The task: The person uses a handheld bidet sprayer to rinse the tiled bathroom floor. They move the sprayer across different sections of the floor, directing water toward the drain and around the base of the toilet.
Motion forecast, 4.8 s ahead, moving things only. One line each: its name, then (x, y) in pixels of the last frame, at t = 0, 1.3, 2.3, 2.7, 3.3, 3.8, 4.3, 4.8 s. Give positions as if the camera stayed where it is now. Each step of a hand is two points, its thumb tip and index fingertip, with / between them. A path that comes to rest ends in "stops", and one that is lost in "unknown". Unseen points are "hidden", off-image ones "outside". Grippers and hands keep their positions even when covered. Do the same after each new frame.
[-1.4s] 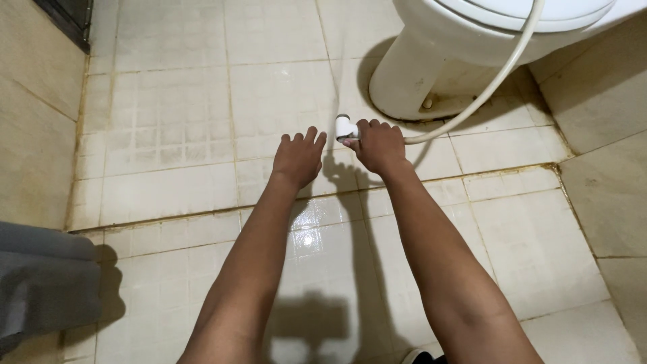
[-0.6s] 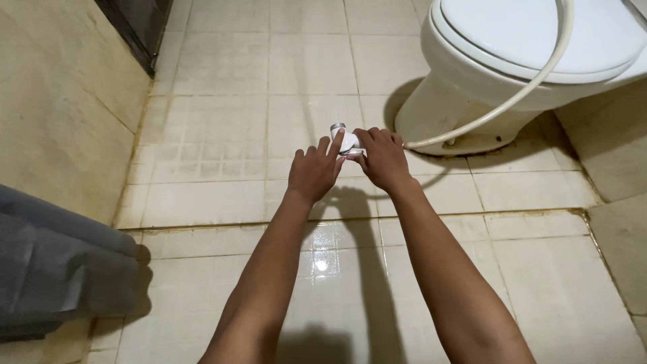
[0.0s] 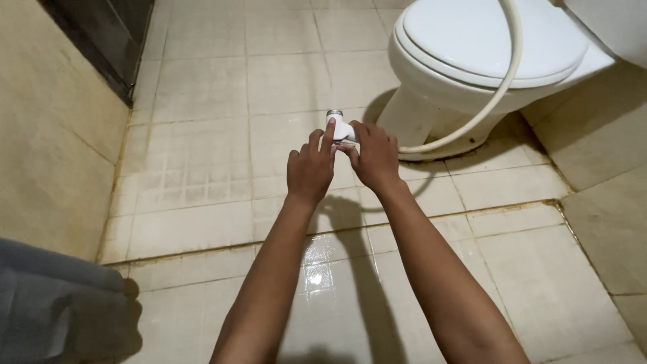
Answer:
white bidet sprayer with hose: (344, 130) (338, 129) (312, 129) (311, 133) (315, 124) (353, 102) (339, 120) (336, 147)
left hand: (333, 149)/(330, 121) (330, 148)/(326, 117) (309, 148)/(299, 118) (307, 151)/(297, 121) (314, 149)/(302, 115) (339, 154)/(333, 120) (331, 149)/(324, 118) (326, 157)/(323, 140)
right hand: (340, 146)/(351, 124) (340, 145)/(344, 121) (318, 144)/(319, 119) (316, 146)/(317, 123) (318, 140)/(324, 115) (348, 117)/(366, 95) (338, 133)/(350, 113) (335, 156)/(345, 144)

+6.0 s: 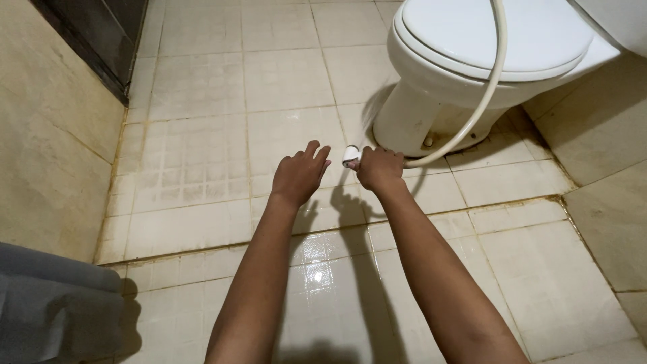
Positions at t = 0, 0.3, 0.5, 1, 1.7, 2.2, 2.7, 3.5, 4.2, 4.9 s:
white bidet sprayer with hose: (354, 157) (337, 157) (333, 157) (319, 158) (313, 140) (325, 120) (333, 113) (354, 102) (339, 117) (316, 136)
left hand: (328, 163)/(323, 150) (326, 160)/(322, 147) (323, 160)/(318, 146) (309, 150)/(300, 155) (312, 152)/(299, 136) (319, 150)/(314, 117) (326, 151)/(321, 115) (329, 152)/(327, 118) (328, 153)/(325, 119) (327, 153)/(323, 123)
right hand: (351, 164)/(368, 160) (338, 167)/(350, 157) (333, 167)/(340, 152) (319, 169)/(324, 152) (322, 155)/(321, 131) (326, 138)/(334, 110) (332, 130)/(343, 104) (351, 120)/(366, 94) (339, 133)/(350, 109) (327, 148)/(325, 124)

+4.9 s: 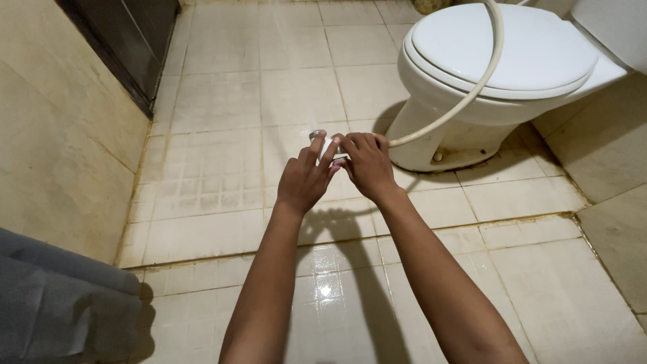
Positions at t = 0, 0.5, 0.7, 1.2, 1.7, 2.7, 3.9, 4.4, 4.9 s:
white bidet sprayer with hose: (329, 149) (329, 143) (331, 142) (332, 140) (334, 144) (346, 166) (332, 184) (309, 183) (328, 170)
left hand: (338, 165)/(335, 136) (338, 162)/(333, 145) (339, 160)/(335, 143) (335, 162)/(336, 143) (331, 163)/(334, 145) (338, 174)/(338, 160) (325, 198)/(317, 182) (305, 199)/(294, 183) (321, 186)/(315, 169)
right hand: (339, 160)/(337, 137) (339, 156)/(336, 132) (339, 155)/(338, 131) (341, 154)/(340, 130) (340, 158)/(342, 136) (345, 173)/(352, 161) (338, 191)/(341, 178) (318, 192)/(319, 177) (333, 182)/(338, 166)

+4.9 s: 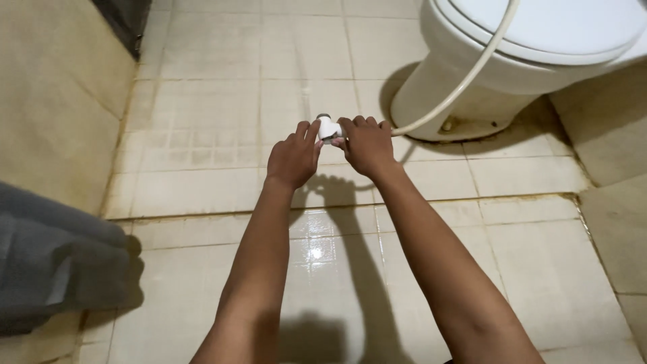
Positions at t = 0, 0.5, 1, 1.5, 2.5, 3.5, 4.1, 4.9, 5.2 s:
white bidet sprayer with hose: (331, 128) (375, 112) (392, 111) (394, 114) (401, 113) (347, 117) (336, 123) (346, 138) (352, 135)
left hand: (322, 145)/(316, 126) (353, 128)/(362, 101) (363, 129)/(381, 97) (382, 127)/(386, 98) (388, 126)/(393, 96) (336, 132)/(338, 103) (329, 137)/(328, 112) (332, 149)/(338, 131) (333, 146)/(344, 128)
right hand: (335, 142)/(341, 125) (372, 127)/(386, 107) (390, 128)/(404, 107) (392, 130)/(405, 106) (398, 130)/(413, 106) (351, 130)/(353, 108) (339, 135)/(343, 115) (346, 150)/(353, 134) (350, 148)/(358, 132)

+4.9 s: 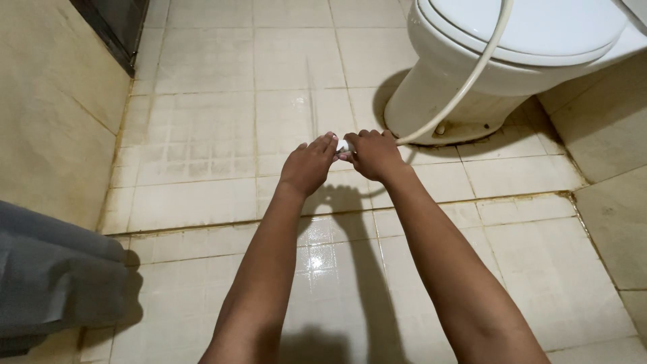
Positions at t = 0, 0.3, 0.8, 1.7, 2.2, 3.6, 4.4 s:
white bidet sprayer with hose: (342, 146) (347, 143) (359, 143) (360, 138) (358, 136) (334, 121) (367, 83)
left hand: (328, 157)/(333, 139) (329, 154)/(339, 135) (338, 153)/(350, 134) (342, 149)/(349, 128) (340, 148)/(349, 127) (317, 137)/(327, 112) (343, 104)/(361, 69)
right hand: (342, 157)/(348, 142) (345, 155)/(353, 139) (356, 152)/(364, 138) (358, 149)/(364, 133) (357, 149)/(364, 132) (336, 135)/(339, 111) (362, 102)/(372, 73)

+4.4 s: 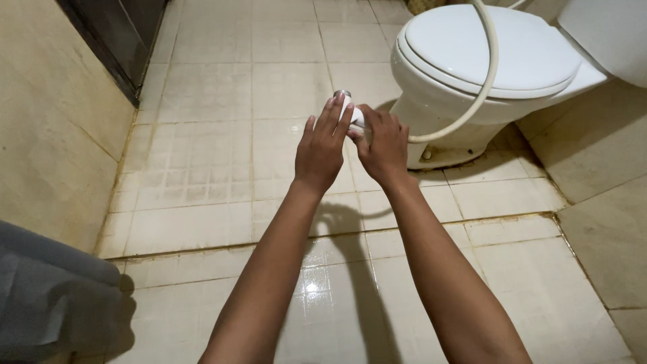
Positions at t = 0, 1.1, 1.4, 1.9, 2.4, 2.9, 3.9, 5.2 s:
white bidet sprayer with hose: (354, 115) (325, 116) (331, 112) (349, 115) (329, 119) (296, 124) (360, 113) (367, 111)
left hand: (333, 134)/(349, 103) (306, 134)/(320, 106) (312, 131)/(327, 102) (328, 133)/(345, 103) (310, 138)/(324, 108) (283, 139)/(292, 114) (341, 129)/(357, 105) (349, 126)/(365, 102)
right hand: (350, 132)/(359, 106) (324, 133)/(327, 107) (327, 131)/(335, 105) (345, 131)/(353, 108) (328, 134)/(332, 110) (302, 138)/(302, 114) (357, 129)/(367, 109) (366, 127)/(375, 104)

